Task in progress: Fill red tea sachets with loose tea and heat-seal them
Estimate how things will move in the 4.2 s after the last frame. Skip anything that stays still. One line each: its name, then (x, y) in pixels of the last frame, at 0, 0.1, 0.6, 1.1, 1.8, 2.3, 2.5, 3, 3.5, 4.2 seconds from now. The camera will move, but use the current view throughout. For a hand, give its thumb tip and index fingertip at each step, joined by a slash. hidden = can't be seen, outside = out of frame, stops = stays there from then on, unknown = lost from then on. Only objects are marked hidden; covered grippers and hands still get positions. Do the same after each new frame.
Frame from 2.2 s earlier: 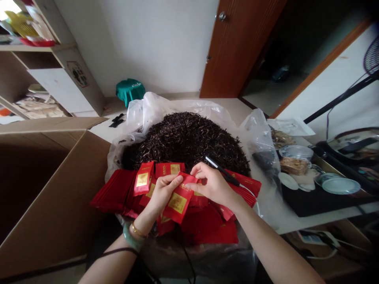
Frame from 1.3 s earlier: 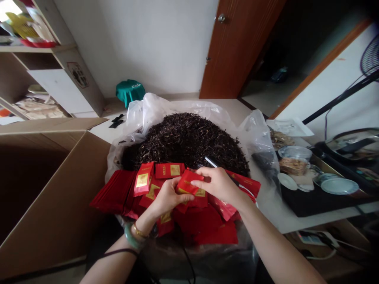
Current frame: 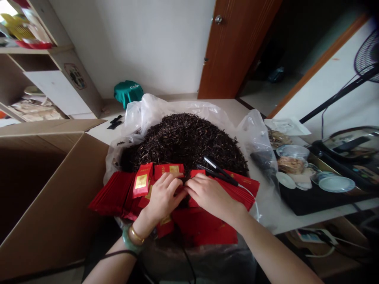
red tea sachet with gold label: (179, 193) (179, 194) (183, 187) (181, 187) (182, 186) (182, 186) (182, 187) (183, 185) (182, 194) (183, 196)
pinch of dark tea leaves: hidden hidden hidden hidden (190, 146) (181, 172) (182, 173) (185, 171) hidden hidden
left hand: (184, 186)/(183, 187) (183, 186)/(182, 189) (180, 183)/(181, 185) (180, 181)/(182, 181) (180, 181)/(182, 182) (179, 180)/(181, 179) (180, 181)/(182, 180) (181, 180)/(182, 182) (187, 186)/(181, 184) (190, 186)/(184, 188)
right hand: (186, 187)/(188, 193) (186, 187)/(188, 193) (202, 158)/(197, 159) (186, 161)/(180, 153) (187, 150)/(186, 150) (184, 174)/(181, 170) (185, 171)/(180, 169) (186, 174)/(182, 165) (189, 183)/(188, 182) (186, 183)/(186, 184)

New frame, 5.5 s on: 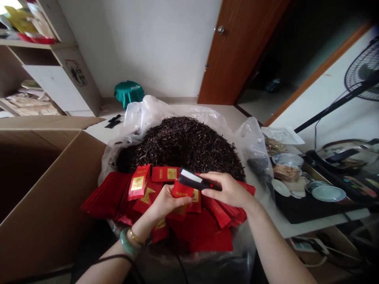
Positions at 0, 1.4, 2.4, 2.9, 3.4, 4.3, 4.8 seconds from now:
red tea sachet with gold label: (181, 199) (181, 200) (183, 206) (185, 214) (179, 193) stops
red tea sachet with gold label: (195, 196) (195, 196) (195, 196) (195, 196) (194, 194) (198, 186) (186, 196)
black handheld heat sealer: (199, 181) (198, 180) (218, 169) (221, 171) stops
left hand: (193, 200)/(192, 195) (194, 200)/(191, 196) (185, 183)/(183, 192) (187, 184)/(184, 198) (159, 171)/(160, 160) (170, 175)/(169, 166) (186, 187)/(184, 195)
right hand: (202, 190)/(196, 176) (200, 188)/(196, 175) (209, 168)/(210, 161) (186, 186)/(184, 190) (195, 209)/(189, 182) (204, 171)/(200, 164) (192, 183)/(185, 171)

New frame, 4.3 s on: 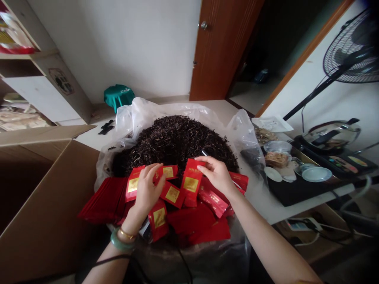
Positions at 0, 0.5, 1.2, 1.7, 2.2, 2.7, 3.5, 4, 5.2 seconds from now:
red tea sachet with gold label: (191, 181) (180, 193) (182, 195) (179, 193) (183, 195) (181, 193) (187, 193) (182, 190) (168, 182)
left hand: (164, 175)/(163, 166) (180, 184)/(179, 192) (179, 186)/(183, 183) (182, 187)/(185, 188) (179, 187)/(181, 189) (182, 192)/(184, 177) (182, 193)/(189, 187) (179, 191)/(182, 192) (173, 184)/(172, 182)
right hand: (197, 167)/(193, 160) (185, 180)/(177, 168) (182, 181)/(187, 182) (185, 183)/(187, 191) unknown

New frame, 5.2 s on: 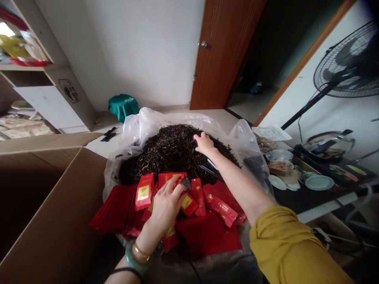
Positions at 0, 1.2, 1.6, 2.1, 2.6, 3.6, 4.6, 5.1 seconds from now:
red tea sachet with gold label: (179, 189) (176, 187) (176, 186) (177, 186) (178, 189) (180, 189) (201, 198) (195, 204)
pinch of dark tea leaves: (196, 143) (186, 174) (186, 174) (182, 176) (181, 178) hidden hidden hidden
left hand: (184, 191)/(183, 190) (180, 187)/(178, 180) (181, 187)/(179, 179) (183, 187)/(181, 179) (183, 187)/(180, 183) (185, 187)/(182, 179) (204, 201)/(200, 195) (195, 191)/(194, 190)
right hand: (196, 149)/(194, 140) (188, 176)/(180, 171) (187, 177)/(175, 171) (183, 174)/(176, 176) (188, 177)/(182, 167) (186, 174)/(178, 167) (199, 193)/(202, 199) (195, 187)/(196, 190)

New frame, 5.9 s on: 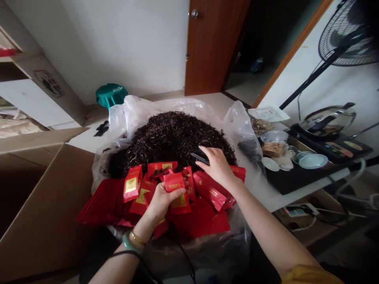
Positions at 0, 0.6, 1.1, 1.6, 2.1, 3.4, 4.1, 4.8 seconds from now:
red tea sachet with gold label: (177, 194) (175, 194) (180, 202) (180, 201) (181, 201) (178, 200) (157, 182) (152, 184)
black handheld heat sealer: (208, 160) (203, 156) (187, 182) (187, 179) (188, 179) (211, 164) stops
left hand: (188, 192)/(184, 184) (185, 190)/(184, 184) (193, 201)/(190, 191) (192, 201)/(190, 190) (194, 202)/(191, 190) (174, 177)/(176, 183) (146, 165)/(152, 170) (147, 168)/(145, 158)
right hand: (197, 163)/(197, 151) (202, 165)/(199, 153) (189, 186)/(184, 180) (189, 181)/(184, 176) (190, 182)/(185, 176) (192, 168)/(192, 168) (191, 169)/(188, 170) (187, 174)/(182, 163)

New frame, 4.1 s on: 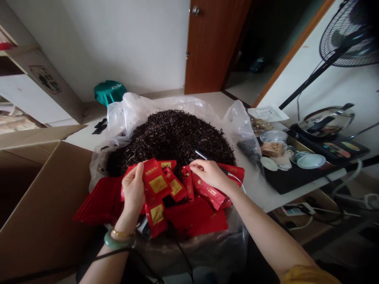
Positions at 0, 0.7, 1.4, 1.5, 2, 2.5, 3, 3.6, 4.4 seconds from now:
red tea sachet with gold label: (188, 184) (186, 186) (170, 185) (173, 188) (178, 190) stops
left hand: (144, 164)/(150, 169) (145, 166)/(143, 157) (177, 179)/(178, 170) (180, 181)/(180, 171) (183, 184)/(182, 176) (183, 185)/(181, 177) (181, 186)/(182, 179) (178, 183)/(178, 192) (181, 182)/(182, 189)
right hand: (190, 168)/(187, 169) (186, 173)/(181, 162) (175, 192)/(175, 183) (181, 174)/(179, 162) (188, 169)/(183, 165) (187, 172)/(188, 169) (190, 172)/(189, 176) (184, 178)/(186, 175) (183, 184)/(189, 190)

